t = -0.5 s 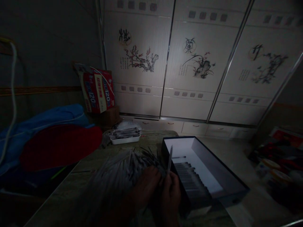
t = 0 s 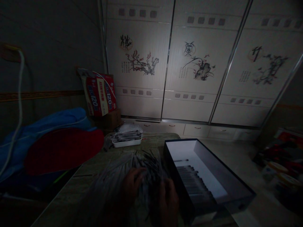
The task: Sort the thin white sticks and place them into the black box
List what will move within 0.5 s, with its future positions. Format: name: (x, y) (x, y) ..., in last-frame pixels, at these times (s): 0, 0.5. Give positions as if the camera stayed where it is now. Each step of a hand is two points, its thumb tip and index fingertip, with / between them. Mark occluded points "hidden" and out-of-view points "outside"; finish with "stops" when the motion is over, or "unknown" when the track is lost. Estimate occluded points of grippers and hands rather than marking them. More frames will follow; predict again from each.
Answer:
left hand: (142, 173)/(145, 170) (123, 173)/(127, 171)
right hand: (162, 183)/(159, 181) (152, 194)/(148, 191)

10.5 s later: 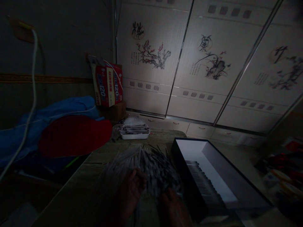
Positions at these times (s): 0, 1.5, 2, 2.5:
left hand: (138, 172)/(138, 172) (146, 175)/(145, 176) unknown
right hand: (168, 205)/(158, 202) (160, 186)/(158, 186) (157, 200)/(158, 192) (159, 194)/(156, 194)

